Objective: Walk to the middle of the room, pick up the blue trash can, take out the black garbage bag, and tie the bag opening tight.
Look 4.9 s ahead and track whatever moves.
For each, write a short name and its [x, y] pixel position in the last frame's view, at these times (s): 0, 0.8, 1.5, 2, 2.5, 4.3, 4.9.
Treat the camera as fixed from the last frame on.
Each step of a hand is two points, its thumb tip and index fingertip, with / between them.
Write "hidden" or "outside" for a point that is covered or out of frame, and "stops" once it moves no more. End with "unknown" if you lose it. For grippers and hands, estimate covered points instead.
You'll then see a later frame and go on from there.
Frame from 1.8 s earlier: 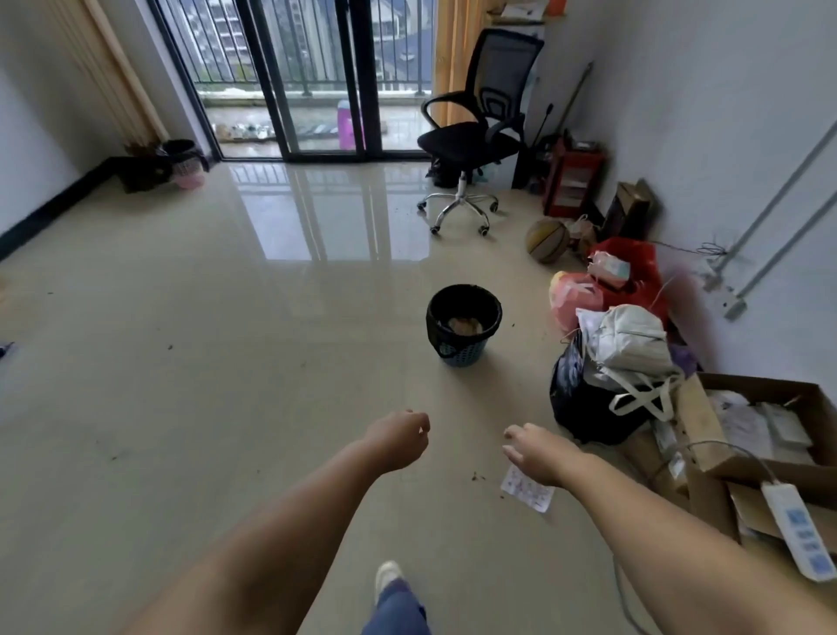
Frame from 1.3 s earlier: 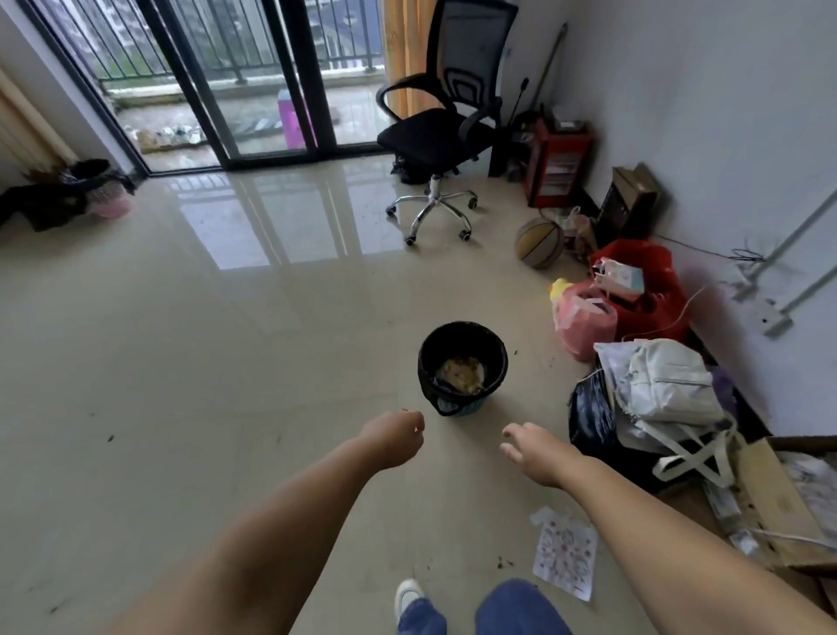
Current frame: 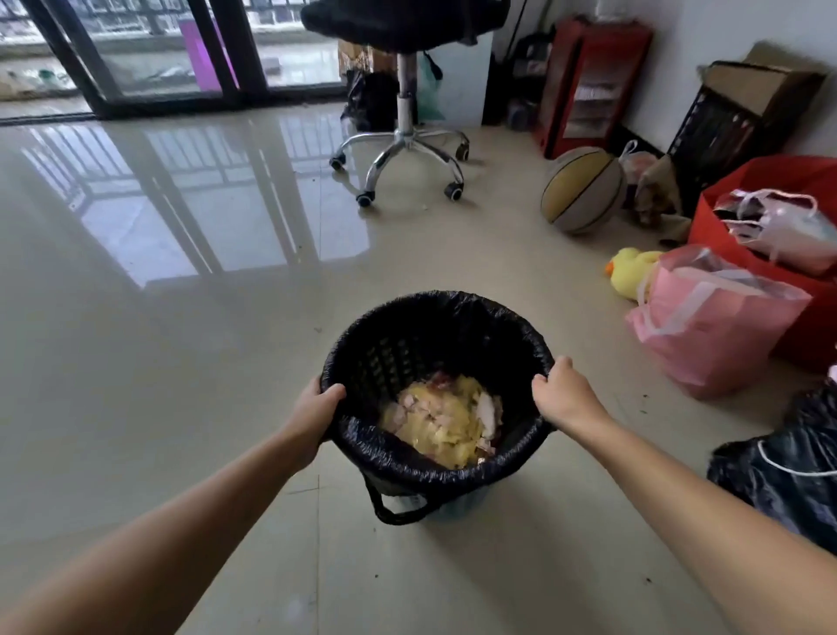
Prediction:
blue perforated trash can: [438, 439] [438, 439] [438, 439] [438, 439] [438, 439] [396, 411] [285, 357]
black garbage bag with food scraps: [439, 395] [397, 389] [403, 378] [402, 398] [389, 432] [396, 365] [444, 278]
left hand: [344, 394]/[348, 378] [286, 389]/[304, 424] [282, 354]/[262, 347] [288, 319]/[262, 308] [392, 300]/[407, 288] [302, 408]/[312, 386] [230, 386]/[206, 371]
right hand: [546, 375]/[556, 376] [496, 362]/[495, 374] [503, 335]/[485, 319] [509, 343]/[485, 345] [365, 420]/[374, 338] [423, 282]/[414, 279] [485, 252]/[488, 262]

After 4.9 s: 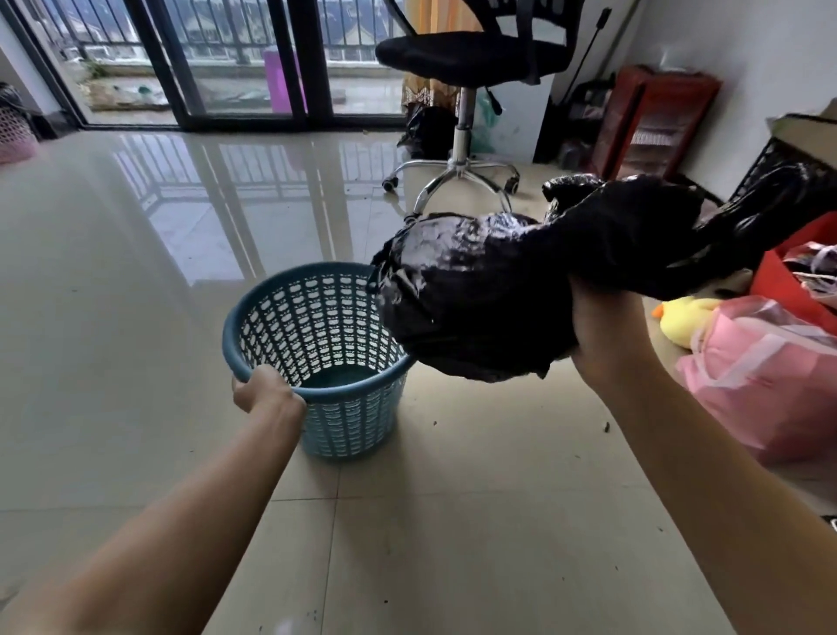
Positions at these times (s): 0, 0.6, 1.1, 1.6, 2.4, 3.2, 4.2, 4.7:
black garbage bag with food scraps: [504, 291] [463, 504] [449, 493] [441, 450] [435, 449] [443, 473] [436, 494] [444, 507]
left hand: [269, 380]/[248, 363] [256, 372]/[208, 380] [445, 357]/[464, 337] [382, 278]/[374, 296] [406, 279]/[435, 269] [429, 327]/[443, 322] [423, 399]/[424, 415] [325, 471]/[312, 479]
right hand: [548, 270]/[551, 279] [469, 416]/[454, 408] [448, 409]/[450, 378] [530, 360]/[529, 364] [519, 277]/[507, 262] [475, 348]/[449, 390] [480, 381]/[471, 383] [595, 459]/[593, 483]

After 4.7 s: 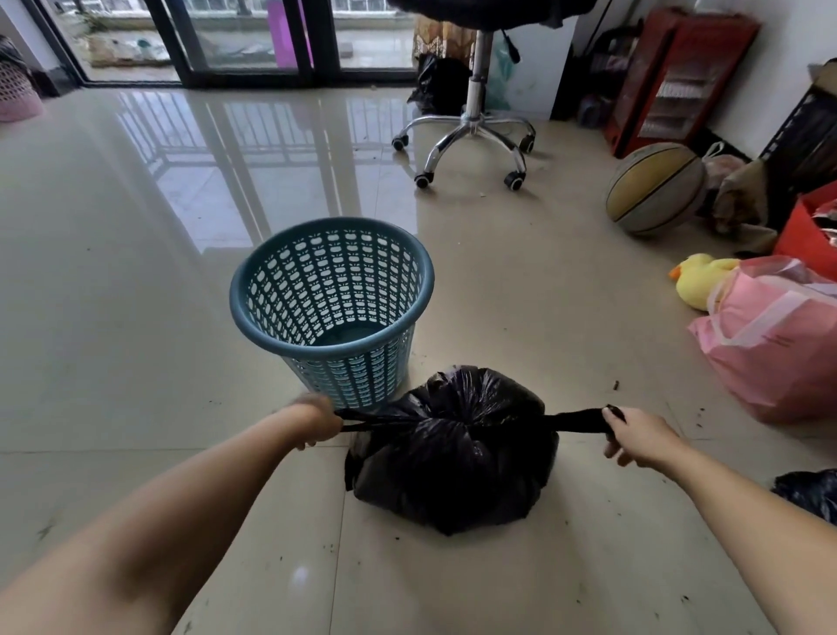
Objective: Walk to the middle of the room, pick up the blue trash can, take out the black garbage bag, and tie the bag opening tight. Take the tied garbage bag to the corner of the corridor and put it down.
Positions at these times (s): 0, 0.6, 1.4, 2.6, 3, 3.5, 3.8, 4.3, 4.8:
left hand: [339, 416]/[326, 424] [450, 374]/[468, 376] [461, 362]/[452, 374] unknown
right hand: [604, 409]/[601, 432] [491, 325]/[491, 337] [496, 375]/[500, 390] unknown

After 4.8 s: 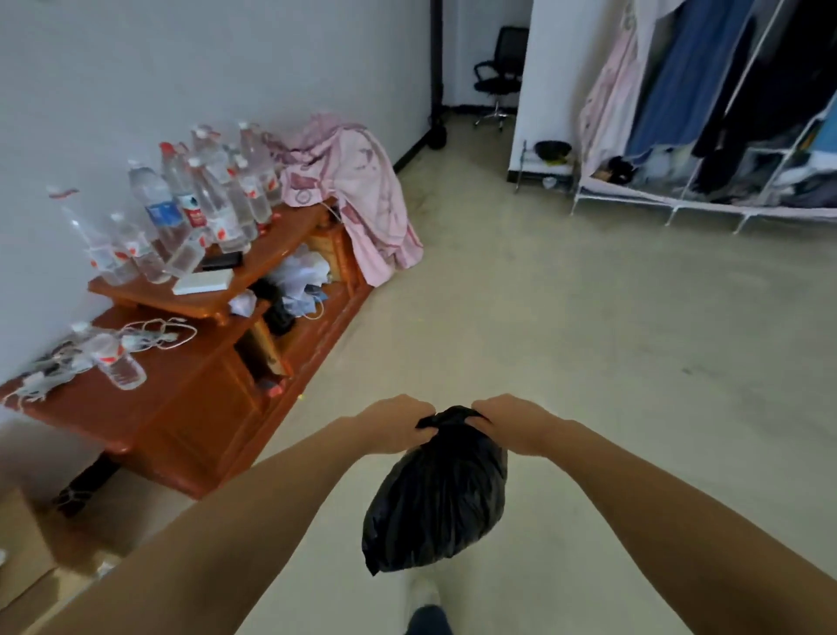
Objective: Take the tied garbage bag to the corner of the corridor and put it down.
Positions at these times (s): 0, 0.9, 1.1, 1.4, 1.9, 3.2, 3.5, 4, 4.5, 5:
black garbage bag with food scraps: [435, 495] [473, 250] [471, 228] [463, 189] [481, 155] [465, 96] [463, 91] [453, 81] [446, 84] [434, 114]
left hand: [435, 425]/[419, 430] [470, 206]/[462, 206] [468, 189]/[461, 189] [467, 156]/[460, 157] [481, 126]/[477, 128] [465, 76]/[462, 76] [463, 70]/[459, 76] [452, 61]/[449, 63] [439, 70]/[438, 74] [415, 82]/[413, 87]
right hand: [465, 414]/[484, 425] [488, 198]/[498, 203] [484, 181]/[492, 186] [480, 152]/[487, 150] [492, 121]/[497, 124] [472, 71]/[475, 77] [468, 69]/[471, 73] [458, 60]/[460, 65] [443, 65]/[446, 66] [433, 98]/[434, 102]

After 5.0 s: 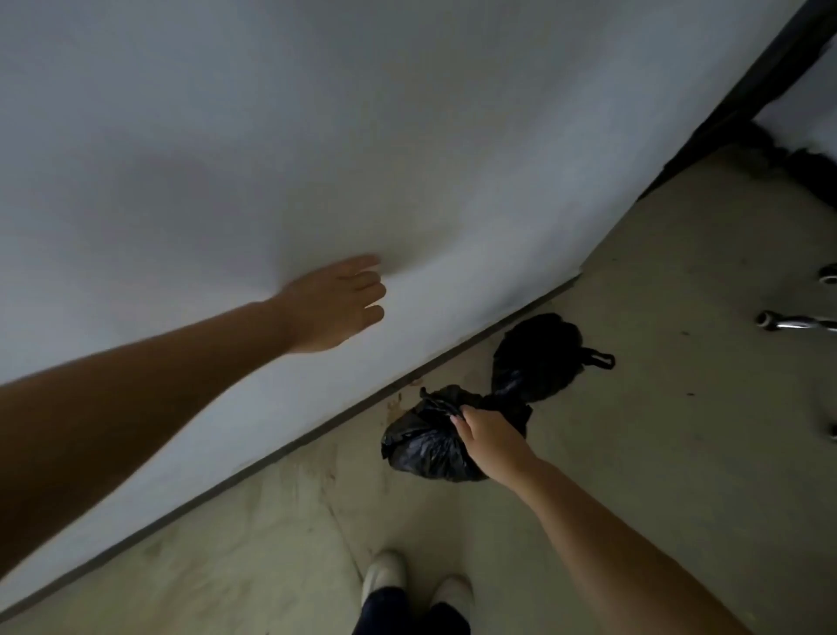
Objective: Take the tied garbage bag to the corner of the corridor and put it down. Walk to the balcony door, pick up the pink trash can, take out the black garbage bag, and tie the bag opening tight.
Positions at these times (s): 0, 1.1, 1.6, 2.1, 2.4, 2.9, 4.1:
left hand: [358, 303]/[344, 310] [378, 324]/[391, 307] [94, 631]/[132, 545] unknown
right hand: [454, 411]/[460, 422] [491, 368]/[508, 380] [232, 526]/[248, 444] outside unknown

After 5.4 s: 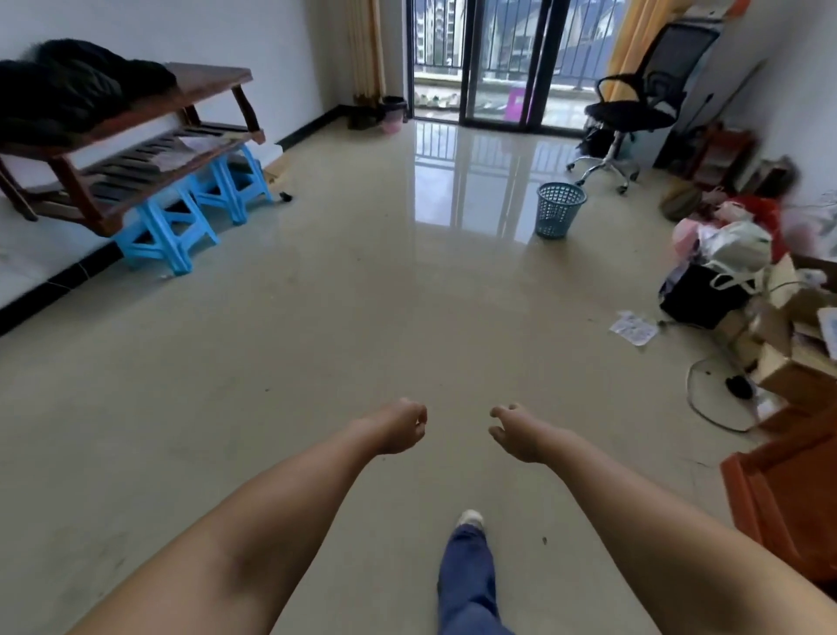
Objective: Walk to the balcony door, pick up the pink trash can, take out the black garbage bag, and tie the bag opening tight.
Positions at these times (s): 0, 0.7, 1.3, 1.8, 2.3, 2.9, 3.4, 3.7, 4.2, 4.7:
left hand: [421, 422]/[422, 423] [401, 205]/[401, 211] [403, 140]/[404, 147] [395, 113]/[396, 120] [389, 85]/[389, 92] [386, 66]/[387, 72] [375, 50]/[375, 55] [378, 50]/[379, 55] [377, 67]/[378, 70] [383, 100]/[387, 106]
right hand: [490, 426]/[493, 412] [441, 208]/[444, 210] [435, 142]/[437, 145] [420, 111]/[422, 114] [410, 87]/[412, 91] [407, 66]/[408, 70] [394, 56]/[396, 60] [396, 57]/[399, 61] [394, 68]/[396, 73] [400, 100]/[399, 105]

